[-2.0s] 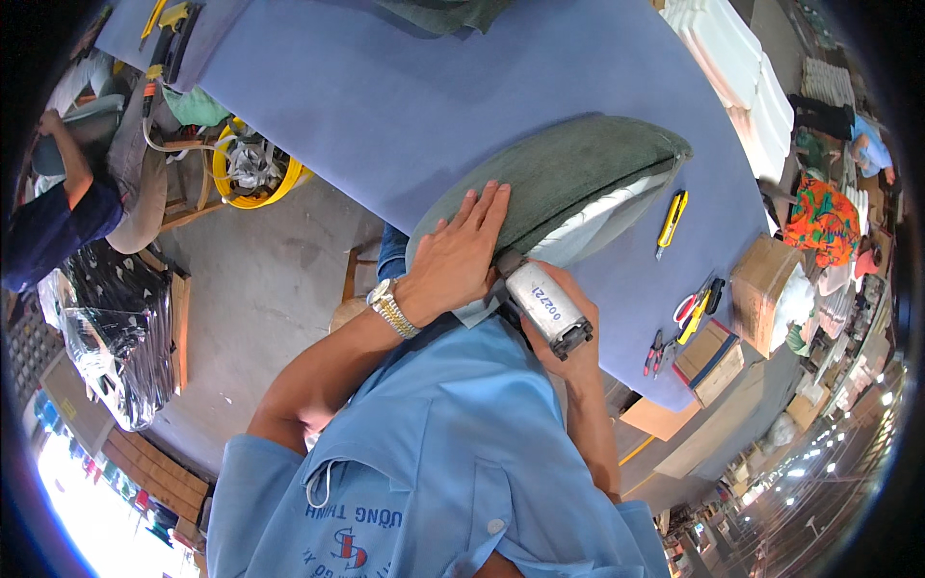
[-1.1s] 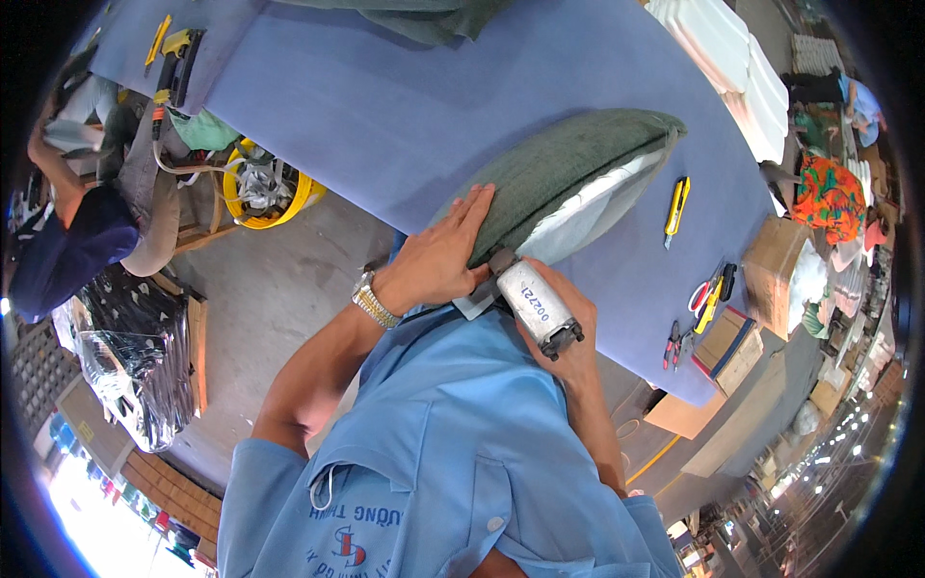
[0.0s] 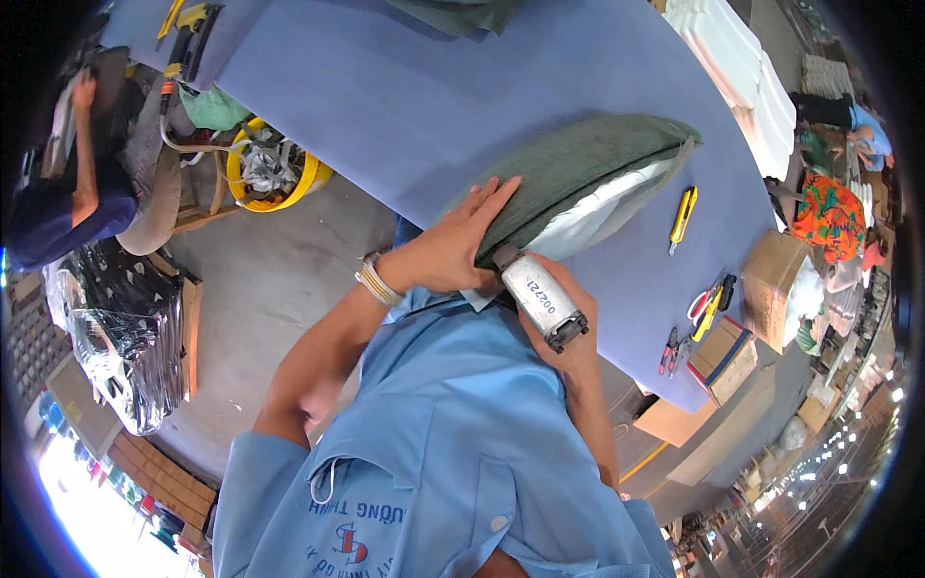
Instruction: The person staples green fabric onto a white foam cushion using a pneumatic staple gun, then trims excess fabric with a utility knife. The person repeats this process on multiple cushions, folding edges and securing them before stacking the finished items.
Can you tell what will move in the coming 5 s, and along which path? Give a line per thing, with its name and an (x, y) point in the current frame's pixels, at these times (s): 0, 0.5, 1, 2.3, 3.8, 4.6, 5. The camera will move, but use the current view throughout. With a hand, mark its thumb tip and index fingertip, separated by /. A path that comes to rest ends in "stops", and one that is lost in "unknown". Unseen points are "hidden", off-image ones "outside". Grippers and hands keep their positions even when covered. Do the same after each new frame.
green fabric-covered cushion: (567, 188) (568, 187) (568, 186) (564, 193) (562, 197) (547, 32) (537, 127)
silver pneumatic staple gun: (541, 299) (532, 306) (524, 307) (511, 311) (611, 257) stops
left hand: (489, 268)/(511, 176) (476, 268)/(476, 187) (473, 272)/(478, 192) (464, 281)/(466, 199) (497, 282)/(520, 224) unknown
right hand: (517, 309)/(530, 256) (510, 312)/(529, 256) (503, 313)/(518, 264) (494, 318)/(507, 263) (622, 221)/(639, 211) (608, 148)/(625, 93) (528, 148)/(516, 105)

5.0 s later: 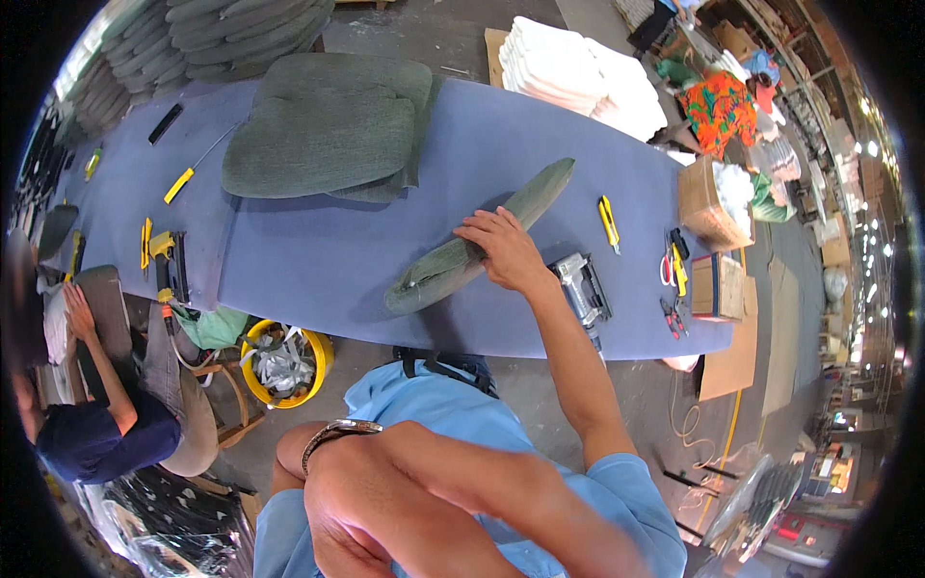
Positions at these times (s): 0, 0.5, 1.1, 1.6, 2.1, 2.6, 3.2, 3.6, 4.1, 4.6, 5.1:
green fabric-covered cushion: (480, 238) (497, 236) (513, 244) (537, 248) (523, 255) (530, 252) (515, 249) (510, 239) (524, 236) (529, 243) (529, 243)
yellow utility knife: (608, 223) (608, 223) (608, 223) (599, 216) (639, 262) (637, 242) (662, 228) (621, 202) (587, 185) stops
left hand: outside (424, 310)/(418, 253) (486, 352)/(464, 292) (532, 302)/(509, 252) (541, 171)/(562, 151) (573, 189)/(561, 176) (544, 159)/(536, 165) (530, 150)/(521, 151) (539, 157)/(532, 163) stops
right hand: (482, 255)/(459, 232) (470, 266)/(463, 232) (599, 250)/(604, 242) (591, 231)/(601, 224) (640, 260)/(631, 249) (629, 235)/(628, 230) (647, 216)/(654, 207) (601, 185)/(609, 177) (565, 175)/(574, 166) stops

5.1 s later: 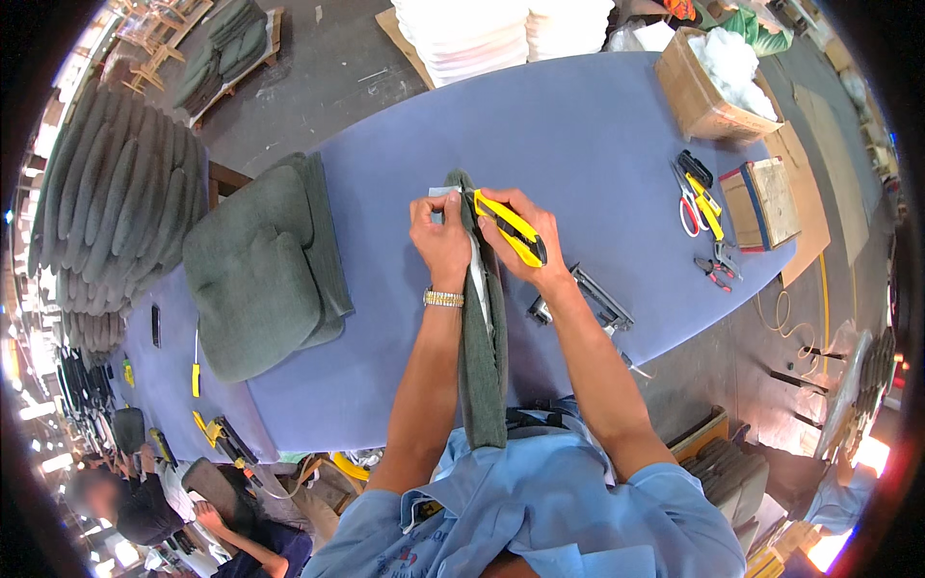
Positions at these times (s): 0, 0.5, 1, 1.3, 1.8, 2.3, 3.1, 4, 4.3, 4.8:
green fabric-covered cushion: (483, 315) (483, 315) (480, 314) (481, 313) (474, 320) (482, 309) (469, 326) stops
yellow utility knife: (509, 228) (511, 238) (515, 264) (523, 295) (526, 288) (516, 282) (496, 292) (510, 308) (523, 349) (539, 413)
left hand: (453, 194)/(449, 207) (450, 193)/(447, 206) (439, 194)/(442, 207) (431, 193)/(435, 205) (454, 275)/(436, 240) (470, 303)/(460, 278) (456, 222)/(428, 227) (439, 209)/(431, 222) (442, 203)/(435, 215) (453, 214)/(447, 230)
right hand: (484, 221)/(488, 196) (485, 230)/(489, 204) (487, 254)/(494, 226) (495, 282)/(502, 255) (499, 268)/(505, 246) (491, 264)/(495, 241) (469, 280)/(475, 252) (481, 293)/(485, 266) (493, 333)/(496, 307) (511, 394)/(515, 368)

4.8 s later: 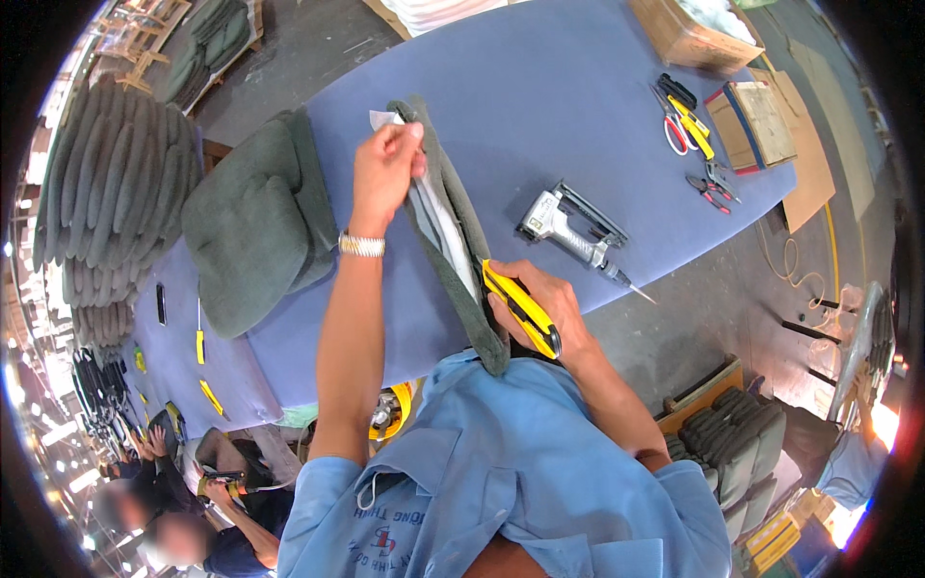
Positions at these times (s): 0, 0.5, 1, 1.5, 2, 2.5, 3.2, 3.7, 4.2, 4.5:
green fabric-covered cushion: (448, 243) (459, 243) (453, 243) (451, 237) (442, 236) (453, 236) (456, 237) (446, 236) (415, 266) (415, 266)
yellow utility knife: (520, 308) (518, 309) (522, 325) (529, 353) (525, 352) (535, 356) (540, 388) (542, 396) (622, 178) (586, 188)
green-grey fabric strip: (397, 137) (452, 186) (459, 200) (472, 209) (486, 255) (485, 254) (473, 258) (447, 264) (372, 313) (377, 386)
left hand: (423, 127)/(420, 145) (466, 201)/(446, 194) (450, 198)/(449, 204) (462, 232)/(460, 223) (482, 297)/(461, 303) (484, 274)/(462, 293) (474, 268)/(465, 295) (434, 263)/(439, 292) (367, 327)/(379, 331) (355, 401)/(363, 396)
right hand: (495, 299)/(496, 268) (494, 294)/(495, 263) (496, 308)/(499, 279) (503, 339)/(504, 308) (501, 338)/(503, 308) (509, 341)/(513, 312) (515, 373)/(518, 345) (520, 370)/(522, 342) (625, 189)/(644, 174) (587, 194)/(592, 178)

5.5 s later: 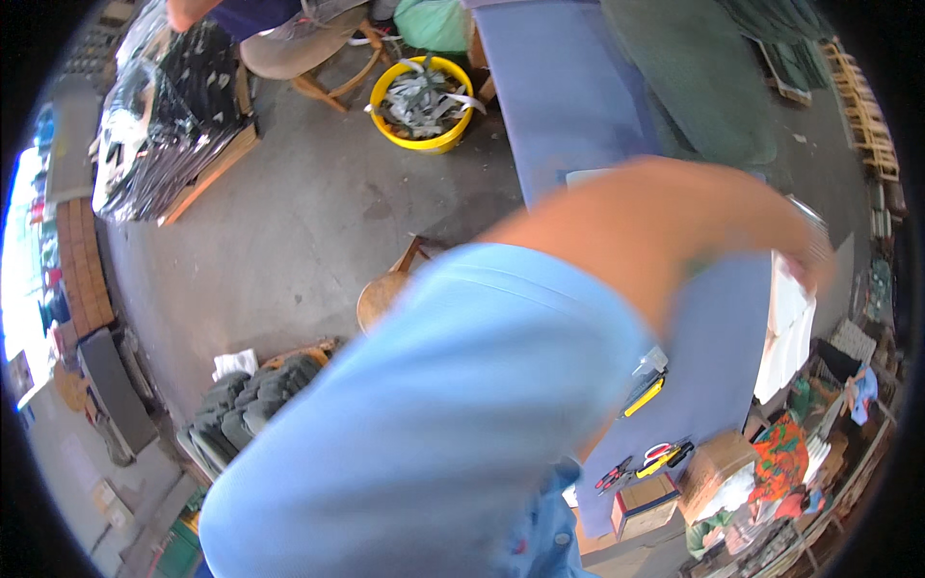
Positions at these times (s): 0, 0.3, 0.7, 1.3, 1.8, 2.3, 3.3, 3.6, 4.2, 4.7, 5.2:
green fabric-covered cushion: (585, 176) (585, 176) (585, 176) (629, 223) (702, 255) (650, 270) (640, 289) (637, 284) (650, 301) (623, 265) (646, 266)
yellow utility knife: (645, 394) (645, 394) (645, 394) (645, 394) (645, 394) (645, 394) (645, 394) (645, 394) (640, 393) (663, 421) (663, 430)
left hand: (783, 276)/(776, 259) (819, 417)/(823, 397) (763, 352)/(778, 337) (624, 197)/(606, 166) (647, 253)/(633, 238) (592, 243)/(612, 197) (657, 352)/(675, 314) (670, 360)/(679, 327) (636, 336)/(669, 297) (566, 225)/(613, 183) (597, 219)/(632, 172)
right hand: (605, 356)/(610, 350) (588, 373)/(596, 366) (600, 360)/(610, 352) (624, 300)/(624, 290) (694, 329)/(721, 308) (655, 311)/(681, 277) (705, 352)/(687, 330) (704, 350)/(682, 330) (637, 387)/(639, 390) (649, 416)/(656, 423) (605, 364)/(635, 363)

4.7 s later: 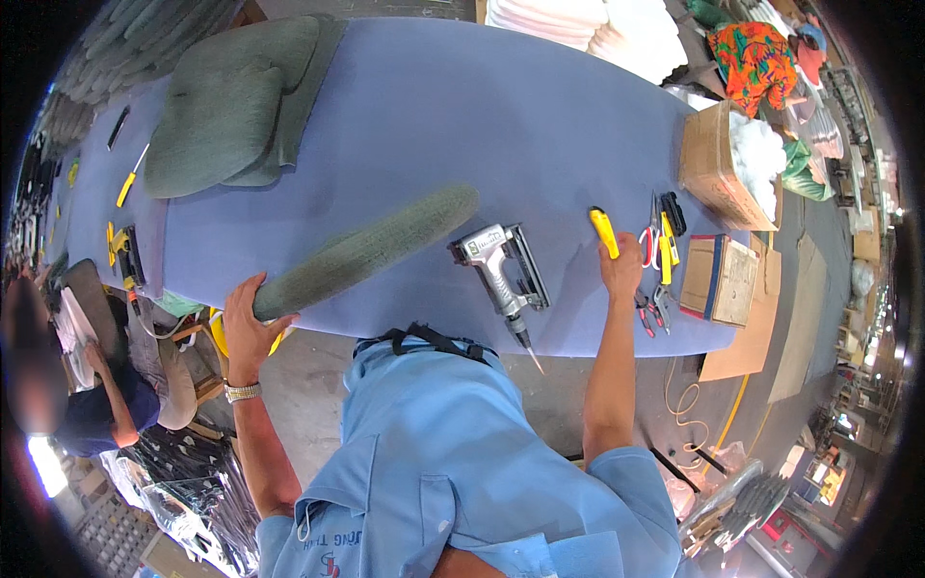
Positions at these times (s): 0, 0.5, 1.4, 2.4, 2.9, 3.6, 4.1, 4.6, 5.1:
green fabric-covered cushion: (369, 251) (357, 241) (429, 289) (363, 237) (379, 240) (361, 248) (366, 245) (341, 244) (301, 211)
silver pneumatic staple gun: (499, 269) (505, 254) (561, 260) stops
left hand: (292, 321)/(262, 271) (273, 311)/(237, 272) (534, 236)/(555, 146) (308, 286)/(303, 247) (368, 290)/(377, 233) (321, 302)/(322, 242) (297, 301)/(292, 248) (274, 287)/(266, 239) (248, 221)/(252, 162)
right hand: (597, 242)/(611, 236) (497, 282)/(509, 248) (553, 140)/(498, 142) (475, 167)/(474, 180) (495, 180)/(495, 183) (453, 174)/(465, 183) (501, 165)/(497, 165) (510, 162)/(475, 179) (453, 211)/(477, 170)

